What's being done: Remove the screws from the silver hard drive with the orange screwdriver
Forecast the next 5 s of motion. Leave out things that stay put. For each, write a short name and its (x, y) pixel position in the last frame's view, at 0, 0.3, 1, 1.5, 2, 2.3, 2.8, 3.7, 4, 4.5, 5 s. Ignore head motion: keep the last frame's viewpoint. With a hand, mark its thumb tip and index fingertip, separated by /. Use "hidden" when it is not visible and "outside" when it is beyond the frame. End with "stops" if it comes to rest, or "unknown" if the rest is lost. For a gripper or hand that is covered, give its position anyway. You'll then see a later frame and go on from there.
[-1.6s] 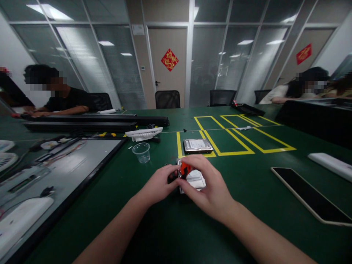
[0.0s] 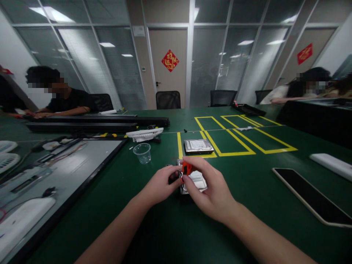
left hand: (183, 180)/(185, 174) (183, 180)/(185, 174) (182, 179)/(185, 174) (182, 179)/(183, 177) (181, 180)/(181, 179) (180, 180)/(182, 178) (181, 179)/(183, 176) (182, 180)/(184, 175) stops

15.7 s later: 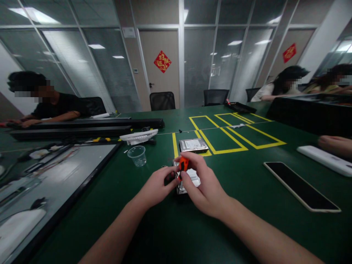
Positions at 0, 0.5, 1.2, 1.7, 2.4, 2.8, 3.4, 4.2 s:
orange and black screwdriver: (183, 165) (178, 172) (181, 173) (181, 173) (182, 171) stops
right hand: (183, 176)/(180, 154) (182, 180)/(172, 165) (177, 182)/(176, 164) (176, 183)/(176, 163) (181, 177)/(176, 162) (181, 178)/(177, 164) (182, 177)/(176, 163) (179, 177)/(180, 160)

